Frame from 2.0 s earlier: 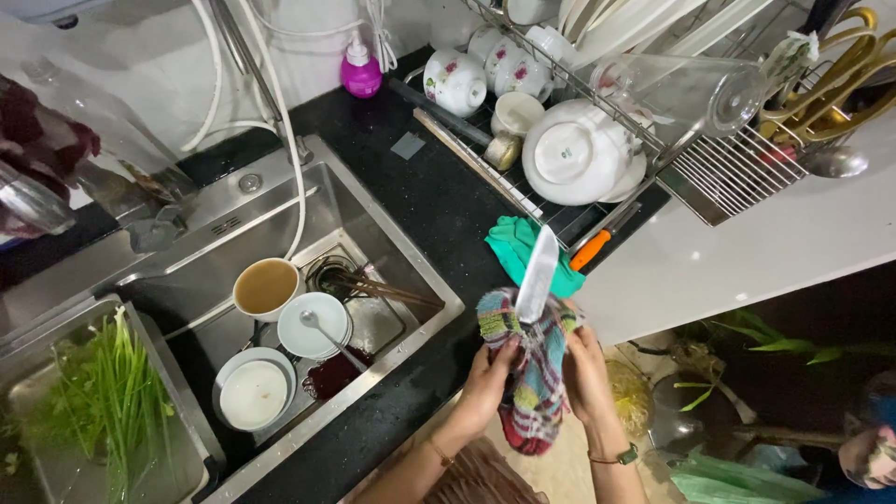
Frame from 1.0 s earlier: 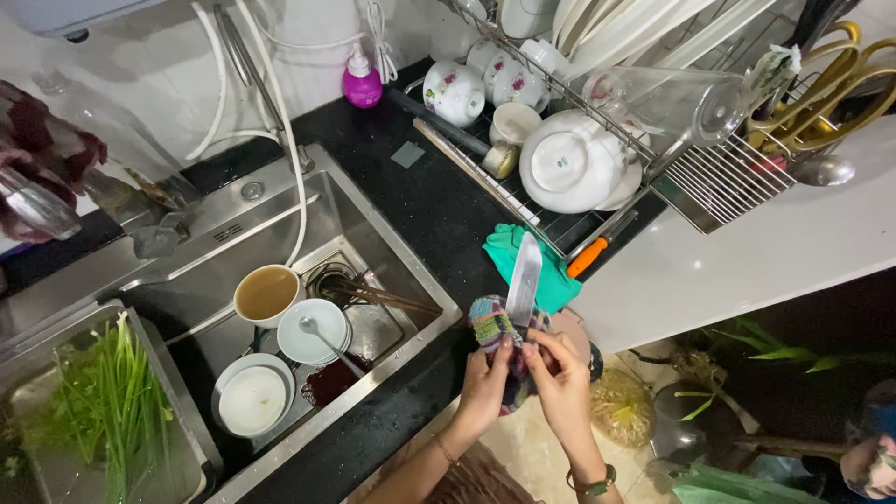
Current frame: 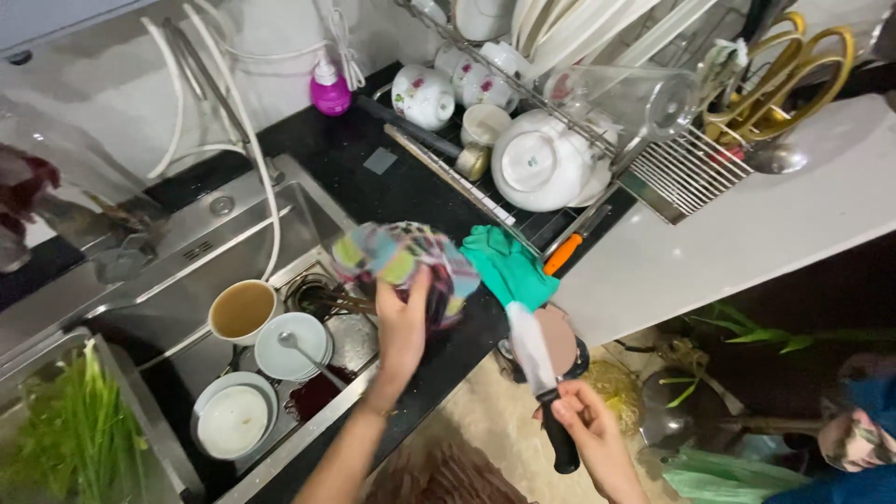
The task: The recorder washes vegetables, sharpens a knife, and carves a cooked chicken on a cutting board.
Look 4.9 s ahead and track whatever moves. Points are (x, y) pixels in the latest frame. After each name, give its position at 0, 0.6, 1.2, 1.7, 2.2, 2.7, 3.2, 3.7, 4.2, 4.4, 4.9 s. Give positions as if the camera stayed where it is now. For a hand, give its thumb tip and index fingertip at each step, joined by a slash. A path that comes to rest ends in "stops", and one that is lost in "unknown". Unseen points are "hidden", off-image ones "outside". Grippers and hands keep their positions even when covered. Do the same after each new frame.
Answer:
black-handled kitchen knife: (543, 385) (489, 336) (516, 355) (546, 343) (511, 294) (483, 340) (451, 357) (475, 358) (441, 378) (411, 386) outside
multicolored plaid cloth: (406, 269) (544, 354) (601, 368) (730, 365) (615, 370) (884, 245) (852, 185) (829, 196) (679, 238) (679, 238) hidden
left hand: (426, 276)/(414, 263) (517, 357)/(521, 351) (527, 364)/(533, 364) (572, 365)/(571, 335) (551, 322)/(534, 326) (506, 354)/(497, 360) (479, 376)/(464, 386) (504, 376)/(491, 385) (443, 376)/(454, 376) (419, 401)/(428, 400) outside
right hand: (557, 402)/(550, 398) (525, 387)/(526, 367) (617, 349)/(604, 353) (626, 355)/(603, 355) (599, 406)/(589, 394) (805, 224)/(808, 214) outside (893, 206)/outside (660, 276)/(688, 246) (527, 338)/(524, 317) outside

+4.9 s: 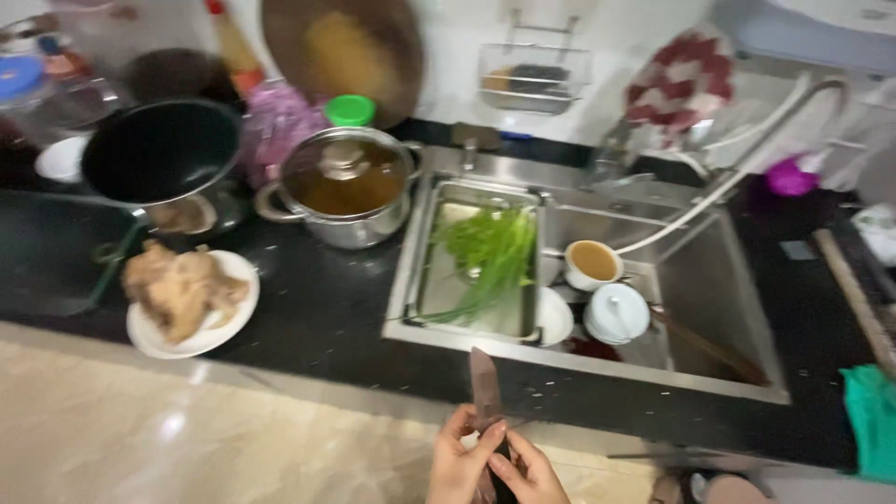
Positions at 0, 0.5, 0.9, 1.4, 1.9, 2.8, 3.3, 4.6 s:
black-handled kitchen knife: (489, 413) (367, 413) (271, 395) (238, 370) (183, 343) (214, 339) (193, 364) (142, 386)
large cooked chicken portion: (171, 291) (171, 291) (171, 291) (171, 291) (171, 291) (89, 356) (77, 340) (33, 339)
left hand: (502, 429)/(496, 423) (314, 443)/(321, 445) (181, 442)/(199, 439) (50, 423)/(52, 421) outside (88, 357)/(98, 365) (84, 339)/(86, 352) (47, 344)/(55, 353)
right hand: (494, 458)/(492, 428) (361, 449)/(359, 440) (262, 435)/(266, 419) (224, 411)/(233, 395) (162, 386)/(180, 372) (190, 378)/(213, 368) (168, 406)/(194, 396) (119, 425)/(142, 412)

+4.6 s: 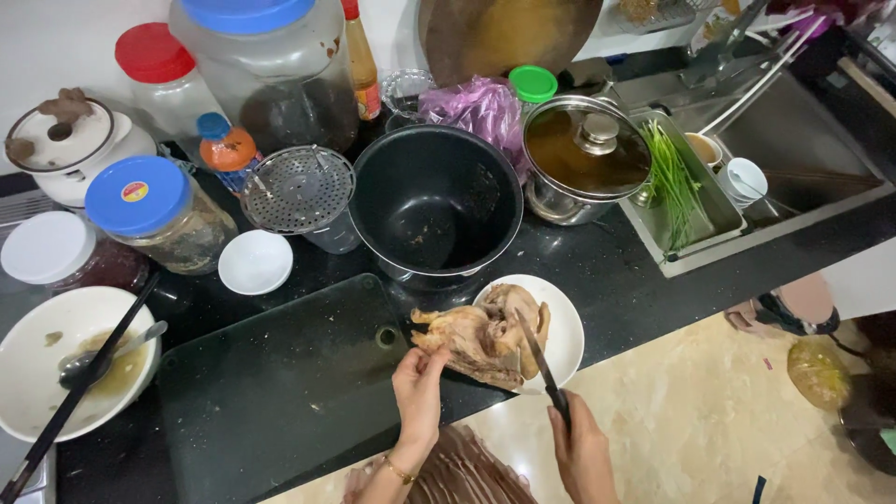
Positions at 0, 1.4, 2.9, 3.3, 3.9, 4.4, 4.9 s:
black-handled kitchen knife: (545, 371) (560, 381) (553, 418) (558, 419) (534, 421) (416, 453) (374, 470)
large cooked chicken portion: (465, 344) (474, 354) (468, 365) (456, 372) (300, 390) (264, 407) (230, 436)
left hand: (443, 349)/(445, 357) (450, 353)/(451, 363) (443, 355)/(434, 374) (429, 363)/(422, 379) (272, 445)/(281, 415) (247, 491)/(250, 457) (134, 461)/(119, 436)
right hand: (552, 409)/(560, 394) (565, 425)/(573, 410) (573, 452)/(555, 423) (570, 457)/(568, 427) (560, 467)/(555, 423) (440, 497)/(435, 443) outside/(397, 460)

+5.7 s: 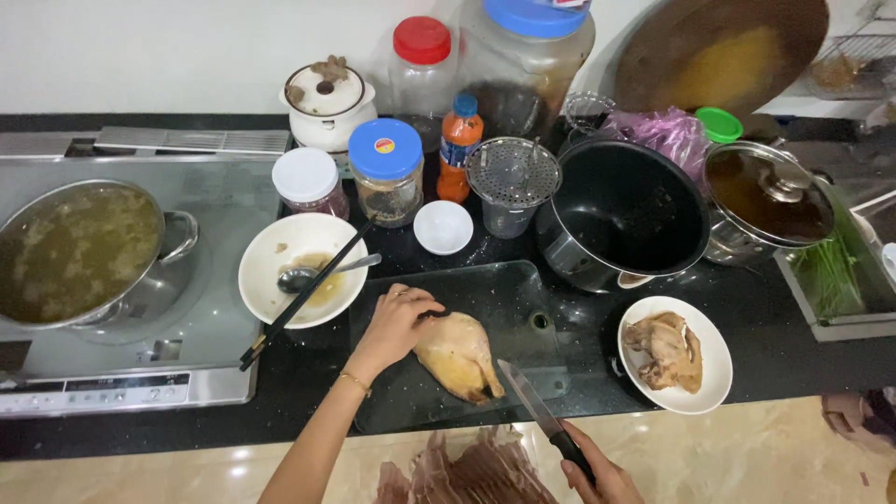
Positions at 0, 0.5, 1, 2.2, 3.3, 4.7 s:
black-handled kitchen knife: (543, 417) (537, 435) (531, 417) (550, 405) (514, 348) (490, 347)
large cooked chicken portion: (456, 356) (464, 350) (465, 346) (491, 328) (500, 316) (484, 315)
left hand: (433, 324)/(438, 309) (447, 316)/(447, 314) (440, 328)/(434, 317) (518, 296)/(512, 293) (499, 293)/(490, 278) (464, 299)/(455, 287)
right hand: (565, 464)/(565, 418) (567, 479)/(562, 439) (563, 462)/(560, 423) (572, 453)/(569, 412) (527, 384)/(536, 364) (506, 377)/(517, 370)

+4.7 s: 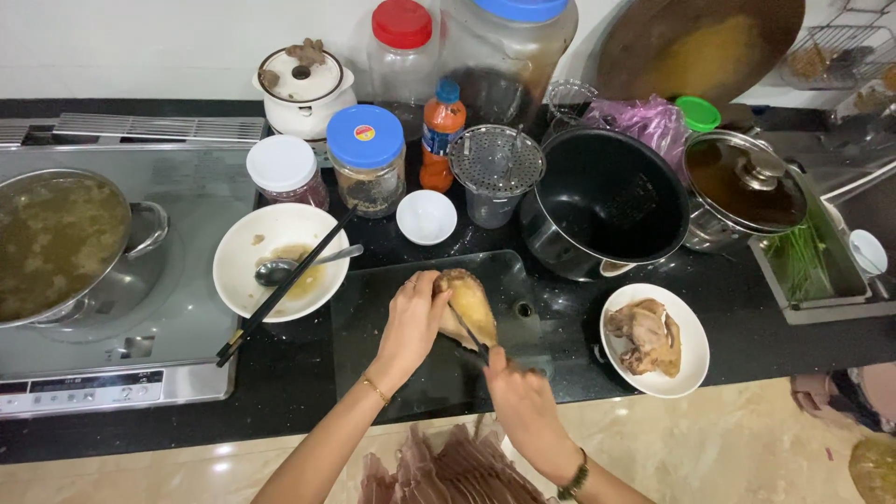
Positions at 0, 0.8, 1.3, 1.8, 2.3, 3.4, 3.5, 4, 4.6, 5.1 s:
black-handled kitchen knife: (473, 339) (461, 324) (471, 336) (474, 337) (461, 330) (454, 320) (458, 326) (464, 285) (408, 264) (496, 229)
large cooked chicken portion: (466, 308) (464, 302) (464, 307) (464, 307) (456, 305) (442, 294) (442, 300) (441, 310) (432, 296) (466, 310)
left hand: (447, 291)/(438, 279) (438, 292)/(427, 281) (433, 293)/(422, 286) (421, 294)/(410, 286) (424, 315)/(412, 307) (399, 320)/(391, 317) (400, 319)/(391, 317) (403, 324)/(391, 317) (404, 333)/(393, 326) (396, 335)/(388, 327)
right hand: (488, 370)/(499, 363) (477, 352)/(486, 334) (497, 374)/(506, 361) (506, 379)/(511, 356) (476, 352)/(486, 339) (479, 342)/(496, 340) (484, 352)/(500, 347) (487, 332)/(493, 310) (425, 300)/(438, 288) (492, 275)/(501, 274)

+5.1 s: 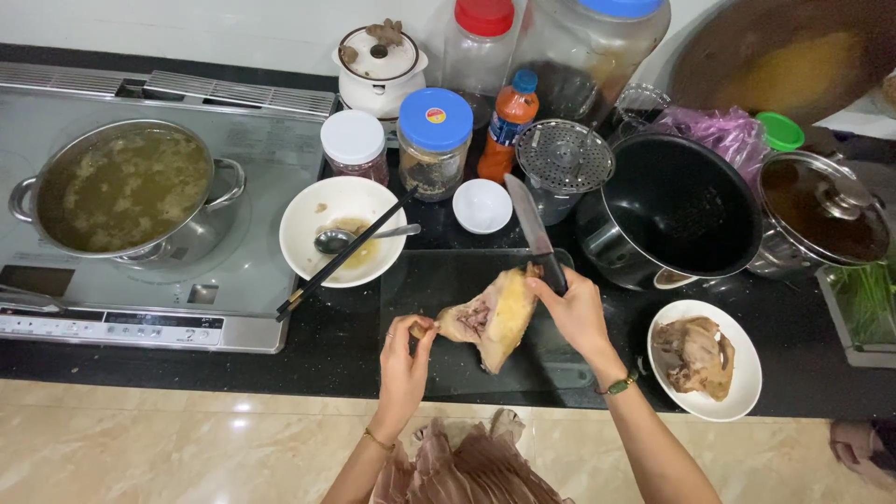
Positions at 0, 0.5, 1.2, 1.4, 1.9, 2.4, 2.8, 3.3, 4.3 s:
black-handled kitchen knife: (536, 235) (550, 251) (532, 378) (529, 381) (503, 376) (494, 366) (487, 363) (493, 370) (561, 312)
cooked chicken drumstick: hidden hidden hidden (462, 351) (460, 351) (451, 343) (450, 340) (447, 344) (442, 298)
left hand: (430, 332)/(424, 323) (412, 342)/(404, 333) (427, 352)/(417, 342) (429, 367)/(423, 364) (431, 375)/(425, 379) (421, 375)/(420, 386) (424, 378)/(421, 382) (411, 377)/(410, 391) (453, 339)/(438, 317)
right hand: (530, 281)/(537, 281) (543, 290)/(550, 296) (547, 431)/(545, 412) (543, 435)/(541, 413) (519, 434)/(522, 412) (511, 412)/(520, 410) (501, 401)/(510, 396) (514, 411)/(517, 405) (580, 357)/(589, 329)

